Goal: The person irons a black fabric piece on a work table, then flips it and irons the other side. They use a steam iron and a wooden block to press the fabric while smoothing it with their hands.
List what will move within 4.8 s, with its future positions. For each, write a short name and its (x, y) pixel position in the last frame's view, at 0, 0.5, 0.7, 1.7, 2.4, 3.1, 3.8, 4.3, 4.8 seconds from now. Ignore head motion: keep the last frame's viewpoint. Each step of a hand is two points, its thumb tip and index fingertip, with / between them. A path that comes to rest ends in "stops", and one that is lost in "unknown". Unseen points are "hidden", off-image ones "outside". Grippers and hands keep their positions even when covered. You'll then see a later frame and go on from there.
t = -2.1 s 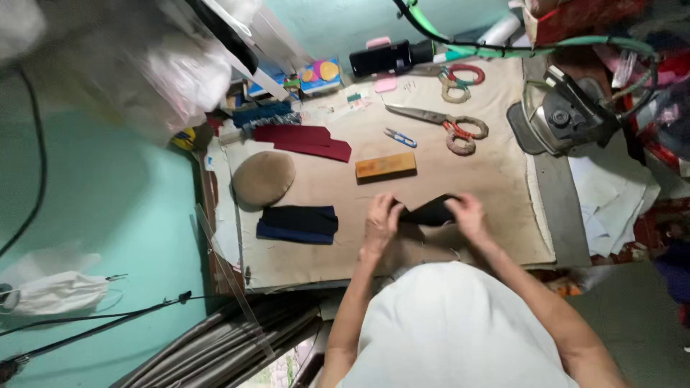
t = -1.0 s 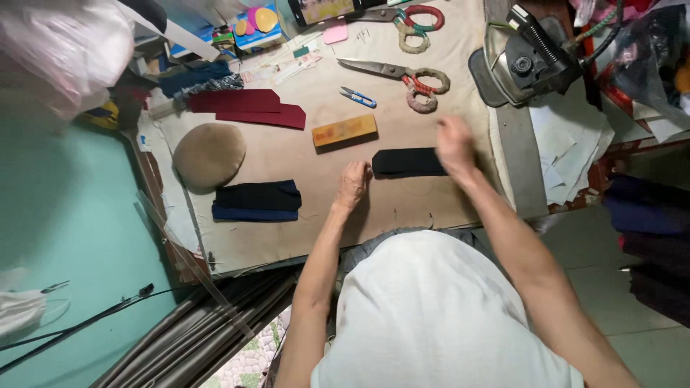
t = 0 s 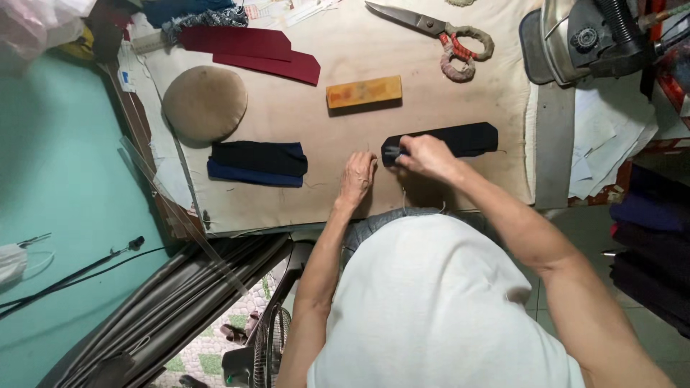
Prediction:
black fabric piece with clipped corners: (444, 141) (444, 141) (444, 141) (419, 130) (420, 133) (414, 138) (414, 138) (412, 134) (420, 134)
blue thread snips: (399, 152) (384, 160) (384, 159) (479, 135) (484, 134) (460, 164) (486, 152) (465, 135) (479, 134)
left hand: (376, 160)/(374, 160) (378, 162)/(377, 162) (368, 167)/(370, 165) (369, 120)/(364, 112) (437, 166)/(437, 168) (433, 184)/(437, 185) (388, 215)/(391, 223) (423, 189)/(415, 176) (453, 174)/(452, 173)
right hand: (400, 164)/(402, 156) (390, 164)/(393, 159) (394, 164)/(398, 157) (459, 137)/(465, 138) (462, 137)/(466, 138) (463, 173)/(466, 166) (474, 152)/(483, 148) (454, 144)/(459, 142) (464, 143)/(468, 141)

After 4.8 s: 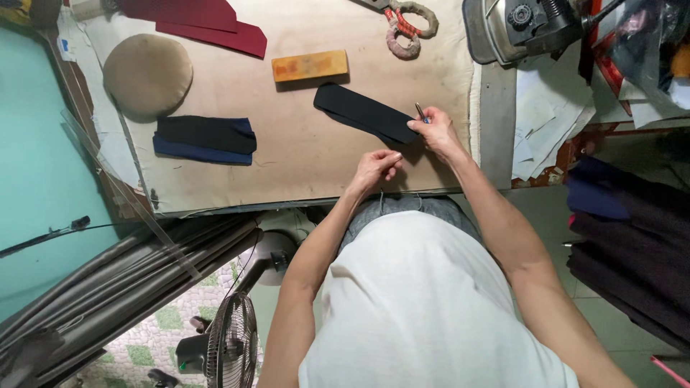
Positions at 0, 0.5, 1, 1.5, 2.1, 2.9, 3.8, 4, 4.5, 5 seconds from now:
black fabric piece with clipped corners: (368, 113) (366, 119) (366, 119) (366, 119) (366, 119) (375, 125) (375, 125) (376, 125) (372, 123) (353, 133)
blue thread snips: (423, 114) (421, 157) (405, 155) (511, 122) (530, 109) stops
wooden block: (309, 67) (309, 67) (309, 67) (309, 67) (319, 50) (311, 31) stops
left hand: (400, 154)/(400, 155) (401, 166)/(401, 166) (402, 168)/(402, 169) (316, 186)/(319, 180) (306, 56)/(316, 33) (321, 107)/(322, 86) (324, 124)/(328, 109) (326, 123)/(325, 108) (315, 122)/(318, 116) (304, 140)/(306, 136)
right hand: (410, 123)/(415, 122) (419, 166)/(428, 161) (405, 162)/(414, 159) (506, 123)/(516, 124) (440, 124)/(447, 118) (422, 147)/(426, 137) (419, 150)/(426, 137) (417, 146)/(426, 136) (424, 133)/(427, 129) (405, 137)/(407, 132)

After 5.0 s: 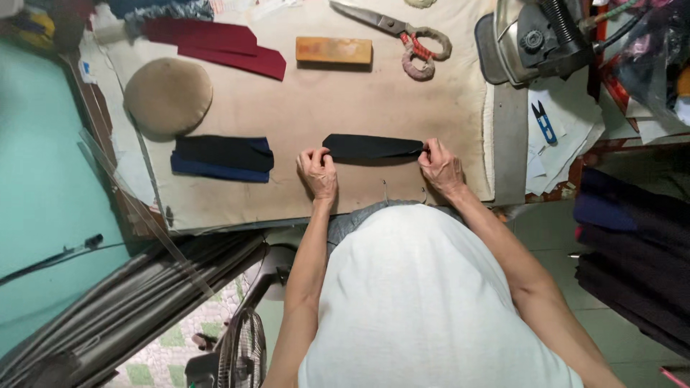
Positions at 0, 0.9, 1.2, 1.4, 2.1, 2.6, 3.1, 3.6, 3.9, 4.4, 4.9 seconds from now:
black fabric piece with clipped corners: (373, 149) (372, 140) (370, 140) (369, 140) (372, 140) (372, 136) (374, 136) stops
left hand: (324, 156)/(328, 152) (323, 155)/(326, 152) (323, 155)/(326, 152) (323, 155)/(326, 152) (322, 154)/(326, 151) (325, 153)/(330, 150) (325, 154)/(331, 149) (343, 138)/(339, 139) (415, 138)/(416, 135) (423, 136)/(422, 134) (423, 137)/(426, 139)
right hand: (424, 152)/(426, 147) (422, 145)/(424, 142) (420, 139)/(417, 132) (418, 144)/(418, 131) (420, 143)/(422, 139) (426, 141)/(425, 137) (428, 142)/(426, 139) (424, 137)/(425, 136) (423, 138)/(426, 134) (430, 129)/(432, 128) (426, 138)/(432, 135)

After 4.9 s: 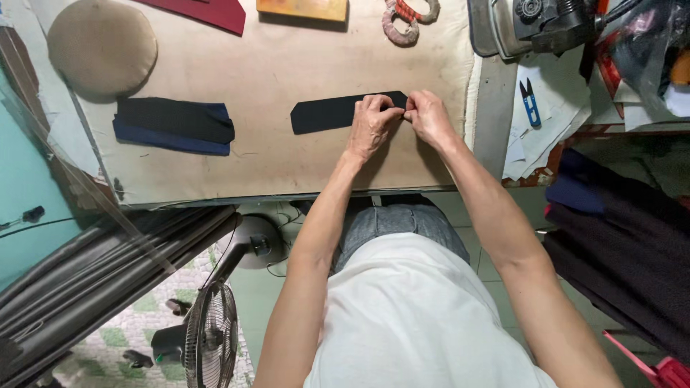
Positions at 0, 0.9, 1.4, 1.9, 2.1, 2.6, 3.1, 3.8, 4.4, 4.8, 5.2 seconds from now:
black fabric piece with clipped corners: (349, 112) (349, 109) (352, 109) (345, 108) (339, 108) (333, 110) stops
left hand: (399, 113)/(402, 116) (401, 112)/(395, 115) (357, 108)/(352, 109) (296, 115)/(289, 119) (293, 110)/(279, 110) (365, 148)/(369, 133) (365, 147)/(369, 129) (369, 147)/(372, 127) (361, 146)/(357, 124) (358, 147)/(356, 125) (353, 146)/(353, 127)
right hand: (404, 114)/(410, 111) (407, 110)/(407, 106) (401, 112)/(404, 113) (404, 120)/(405, 118) (399, 121)/(400, 119) (389, 128)/(392, 112) (394, 121)/(394, 111) (394, 117)/(396, 113) (390, 119)/(395, 113) (391, 118)/(397, 112) (391, 120)/(389, 111)

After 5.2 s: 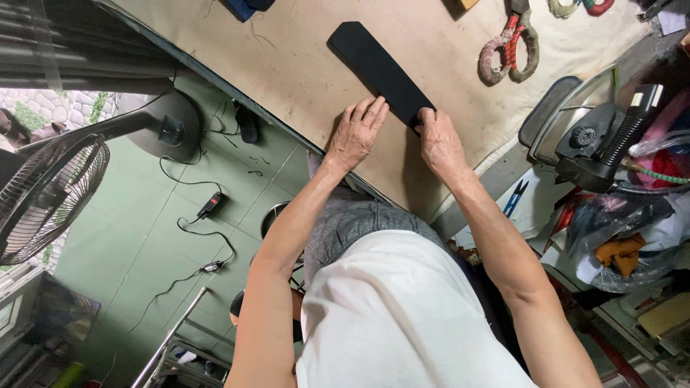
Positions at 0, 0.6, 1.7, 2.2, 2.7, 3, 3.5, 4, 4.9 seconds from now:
steam iron: (590, 134) (590, 134) (590, 134) (590, 134) (590, 134) (590, 134) (590, 134) (590, 134) (558, 147)
left hand: (372, 123)/(388, 107) (374, 118)/(394, 111) (382, 126)/(395, 115) (380, 127)/(393, 111) (377, 124)/(391, 100) (396, 117)/(388, 96) (404, 109)/(398, 109) (419, 126)/(399, 108) (417, 127)/(400, 108)
right hand: (417, 128)/(423, 120) (414, 126)/(424, 124) (411, 121)/(425, 124) (412, 120)/(424, 123) (411, 120)/(424, 123) (412, 120)/(424, 123) (417, 130)/(421, 133) (427, 156)/(421, 135) (568, 121)/(588, 110)

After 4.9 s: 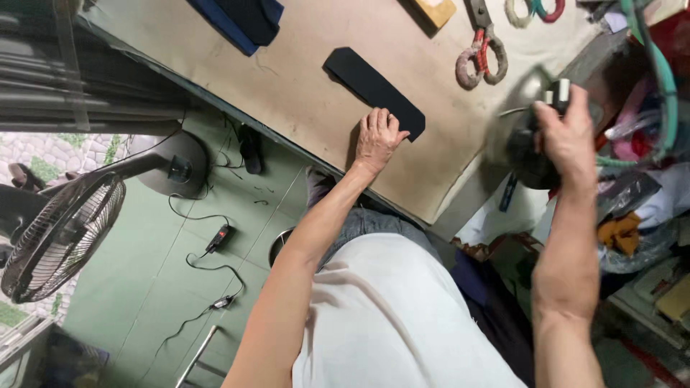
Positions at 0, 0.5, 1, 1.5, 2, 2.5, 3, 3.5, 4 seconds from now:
steam iron: (536, 129) (433, 160) (420, 142) (418, 132) stops
left hand: (409, 132)/(391, 115) (409, 132)/(389, 117) (379, 108)/(377, 106) (370, 102)/(371, 101) (335, 86)/(327, 58) (339, 78)/(330, 49) (328, 66)/(334, 54) (331, 69)/(322, 54) (352, 109)/(351, 89)
right hand: (540, 104)/(555, 93) (431, 153)/(446, 133) (411, 138)/(424, 115) (409, 133)/(413, 111) (411, 132)/(419, 115) (417, 136)/(422, 118) stops

